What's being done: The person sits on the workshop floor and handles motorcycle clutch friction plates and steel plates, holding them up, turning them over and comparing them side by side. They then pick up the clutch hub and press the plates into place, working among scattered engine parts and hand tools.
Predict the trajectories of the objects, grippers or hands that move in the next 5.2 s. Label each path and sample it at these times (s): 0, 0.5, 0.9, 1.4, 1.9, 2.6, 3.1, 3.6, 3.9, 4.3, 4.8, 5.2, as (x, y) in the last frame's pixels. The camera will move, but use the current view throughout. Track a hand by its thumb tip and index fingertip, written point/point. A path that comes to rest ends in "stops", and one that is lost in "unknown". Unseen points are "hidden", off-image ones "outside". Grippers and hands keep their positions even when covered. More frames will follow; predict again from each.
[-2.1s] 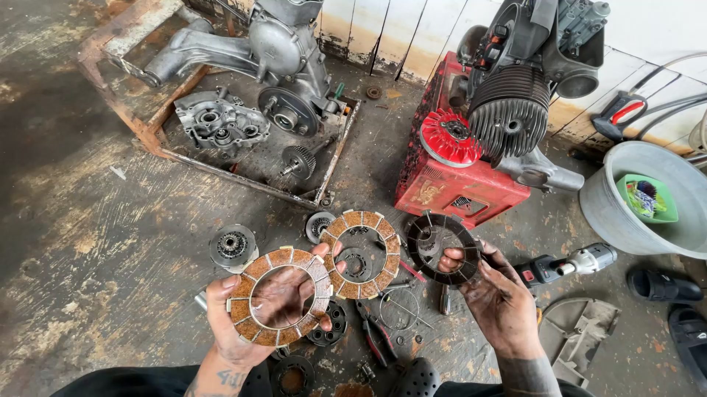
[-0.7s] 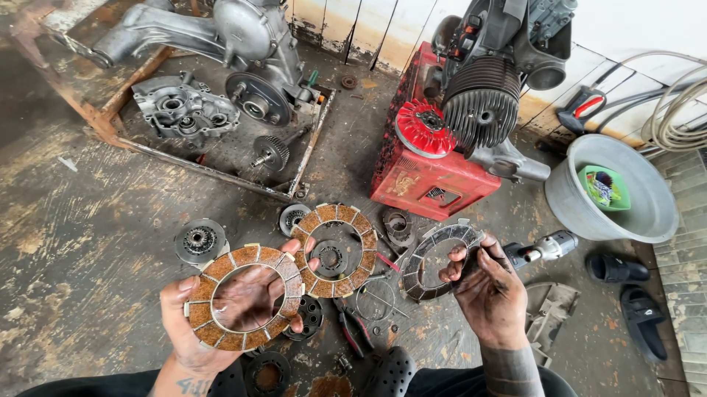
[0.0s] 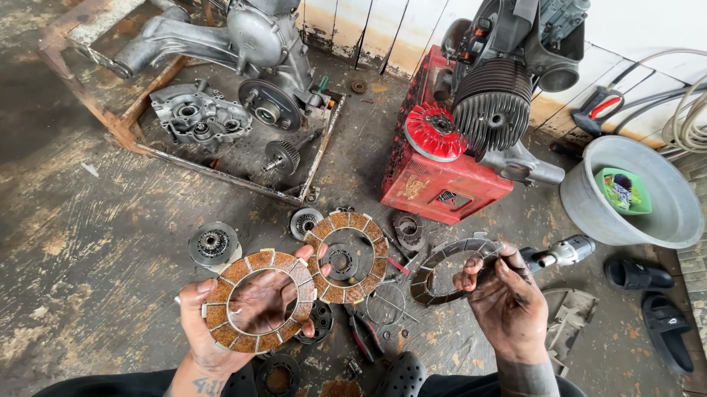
brown cork clutch friction plate: (260, 301) (258, 303) (258, 306) (252, 310) (246, 307) (251, 308) (263, 309) (279, 310) (272, 305) (258, 308) stops
brown cork clutch friction plate: (347, 257) (347, 261) (345, 266) (342, 269) (338, 267) (343, 269) (354, 275) (381, 276) (394, 268) (395, 276) (390, 282) (390, 277)
black worn clutch plate: (455, 271) (457, 274) (455, 253) (453, 255) (454, 254) (446, 247) (430, 260) (424, 270) (441, 260) (449, 281) (443, 284) (440, 266)
left hand: (206, 278)/(290, 258) (204, 276)/(296, 258) (211, 281)/(287, 251) (204, 284)/(284, 254) (198, 282)/(286, 258) (204, 284)/(281, 258) (220, 283)/(296, 259) (270, 298)/(327, 268) (231, 283)/(317, 257) (210, 283)/(311, 258) (207, 281)/(302, 258) (204, 281)/(306, 256)
right hand: (501, 266)/(497, 249) (504, 272)/(501, 255) (507, 270)/(497, 250) (503, 272)/(500, 250) (505, 271)/(506, 249) (477, 271)/(477, 239) (435, 271)/(426, 259) (418, 289)/(418, 284) (423, 294)/(432, 286) (428, 310)/(426, 298) (428, 312)/(421, 305) (426, 297)/(429, 284)

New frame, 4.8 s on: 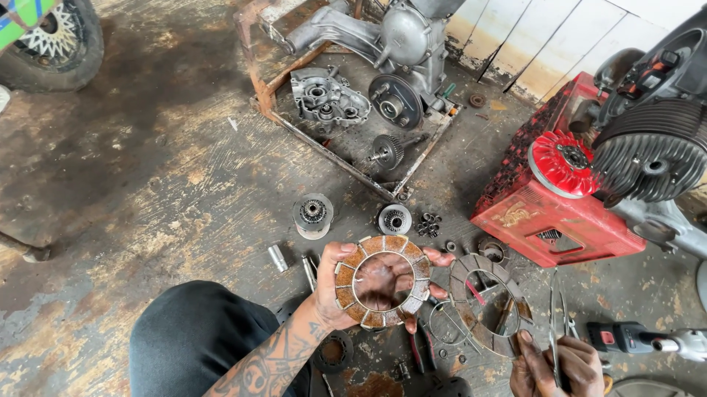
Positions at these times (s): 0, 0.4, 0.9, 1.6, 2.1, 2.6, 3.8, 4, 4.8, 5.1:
brown cork clutch friction plate: (382, 281) (383, 280) (393, 273) (389, 268) (395, 273) (395, 269) (401, 280) (405, 283) (416, 304) (411, 309)
brown cork clutch friction plate: (490, 305) (495, 300) (533, 288) (547, 279) (537, 280) (536, 279) (499, 284) (502, 282) (475, 301) (437, 306)
black worn clutch plate: (555, 329) (560, 308) (560, 299) (541, 303) (542, 301) (538, 300) (512, 303) (514, 304) (519, 312) (483, 330)
left hand: (353, 244)/(435, 252) (351, 243)/(437, 251) (366, 243)/(426, 228) (354, 222)/(429, 232) (360, 229)/(438, 241) (361, 227)/(431, 235) (374, 250)/(439, 247) (377, 251)/(444, 251) (383, 257)/(445, 269) (383, 265)/(429, 269)
right hand: (527, 351)/(522, 340) (531, 334)/(541, 322) (568, 322)/(573, 317) (580, 311)/(572, 306) (571, 311)/(567, 305) (574, 311)/(573, 308) (538, 310)/(537, 306) (541, 309)/(537, 305) (493, 331)/(507, 326) (466, 340)/(470, 343)

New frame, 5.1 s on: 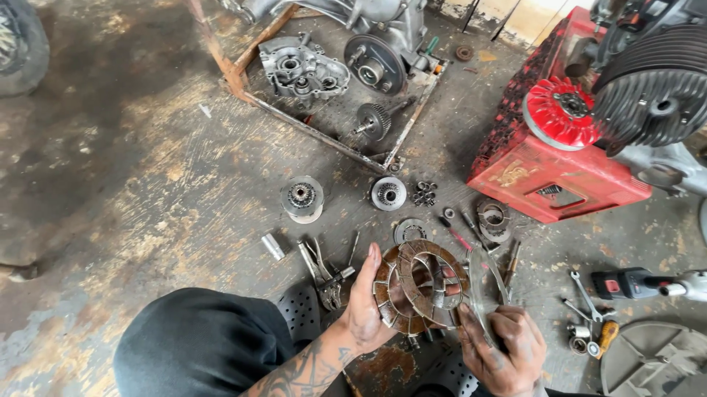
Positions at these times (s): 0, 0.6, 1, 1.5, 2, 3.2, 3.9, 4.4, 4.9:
brown cork clutch friction plate: (404, 291) (406, 292) (408, 296) (408, 296) (408, 298) (407, 261) (411, 273) (368, 244) (133, 230)
brown cork clutch friction plate: (433, 283) (418, 287) (421, 292) (420, 293) (419, 295) (411, 259) (418, 273) (373, 242) (136, 230)
black worn clutch plate: (482, 303) (458, 304) (457, 304) (459, 298) (458, 298) (527, 257) (518, 261) (500, 272) (465, 299)
left hand: (370, 250)/(421, 247) (378, 253)/(433, 245) (379, 249)/(439, 248) (385, 247)/(439, 254) (386, 242)/(450, 261) (442, 287)/(407, 216) (451, 317)/(419, 233) (417, 262)/(362, 196) (117, 251)/(149, 185)
right hand: (466, 314)/(469, 319) (435, 330)/(436, 323) (431, 337)/(433, 327) (430, 340)/(431, 328) (432, 344)/(433, 332) (519, 278)/(530, 267) (521, 282)/(526, 270) (543, 284)/(549, 274) (483, 296)/(474, 282)

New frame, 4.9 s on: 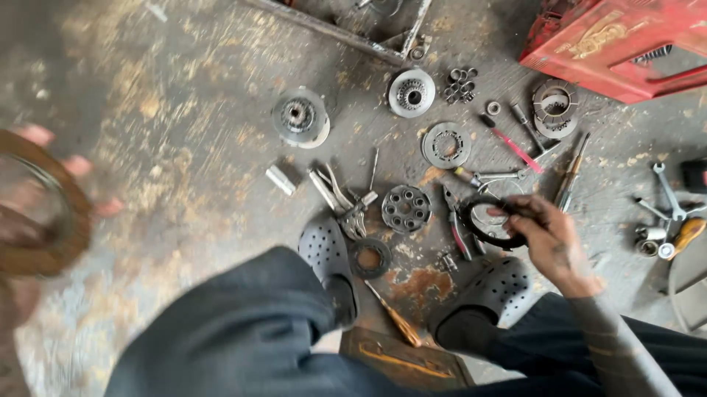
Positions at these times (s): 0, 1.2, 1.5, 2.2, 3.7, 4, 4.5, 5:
brown cork clutch friction plate: (17, 204) (302, 177) (311, 188) (326, 179) (356, 194) (352, 191) (346, 194) (348, 177)
brown cork clutch friction plate: (21, 203) (304, 177) (313, 188) (328, 178) (362, 193) (357, 192) (391, 181) (438, 194)
black worn clutch plate: (494, 222) (408, 217) (406, 216) (403, 212) (371, 172) stops
left hand: outside/(15, 123) (276, 154)/(320, 150) (290, 167)/(330, 163) (306, 162)/(343, 153) (343, 184)/(375, 174) (338, 186)/(372, 168) (338, 178)/(370, 168) (350, 184)/(360, 152)
right hand: (518, 219)/(508, 203) (430, 231)/(437, 221) (426, 231)/(435, 221) (424, 222)/(440, 210) (345, 237)/(373, 159) (339, 238)/(368, 159) (368, 213)/(414, 151) (403, 212)/(462, 171)

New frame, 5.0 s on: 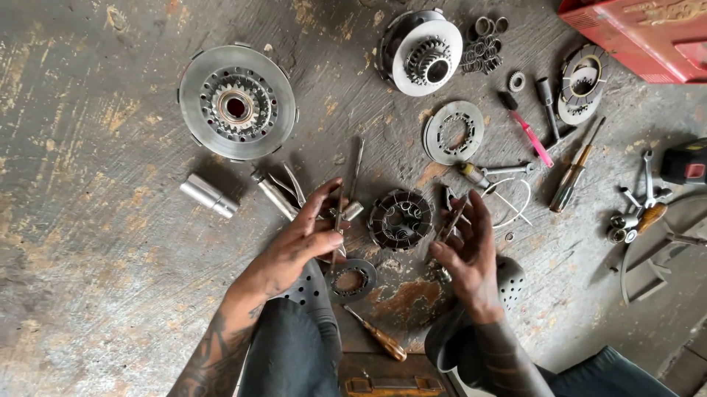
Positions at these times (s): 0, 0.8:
brown cork clutch friction plate: (337, 226) (313, 255)
brown cork clutch friction plate: (450, 226) (439, 308)
left hand: (348, 246)/(343, 179) (284, 282)/(338, 193)
right hand: (413, 257)/(472, 189) (489, 307)/(402, 253)

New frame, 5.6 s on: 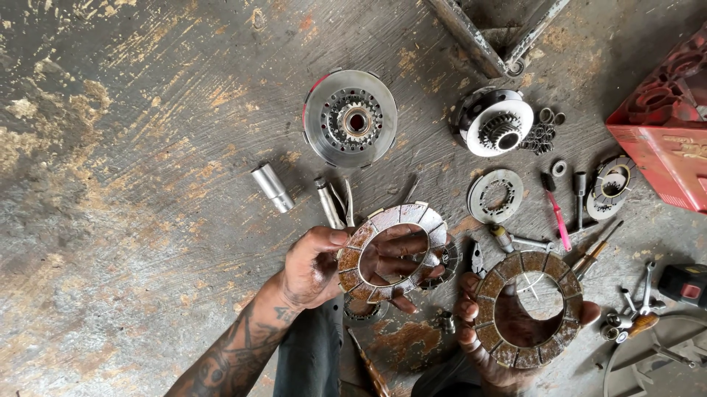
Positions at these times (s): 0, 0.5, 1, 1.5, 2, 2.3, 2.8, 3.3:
brown cork clutch friction plate: (392, 251) (394, 250) (393, 253) (417, 253) (429, 269) (428, 272) (433, 277) (440, 283)
brown cork clutch friction plate: hidden hidden hidden (478, 286) (465, 290) (461, 281) (454, 278) (461, 283)
left hand: (345, 240)/(407, 239) (349, 239)/(415, 231) (348, 247)/(413, 227) (419, 313)/(437, 198) (425, 329)/(445, 209) (429, 325)/(443, 214) (428, 332)/(446, 222) (421, 346)/(454, 230)

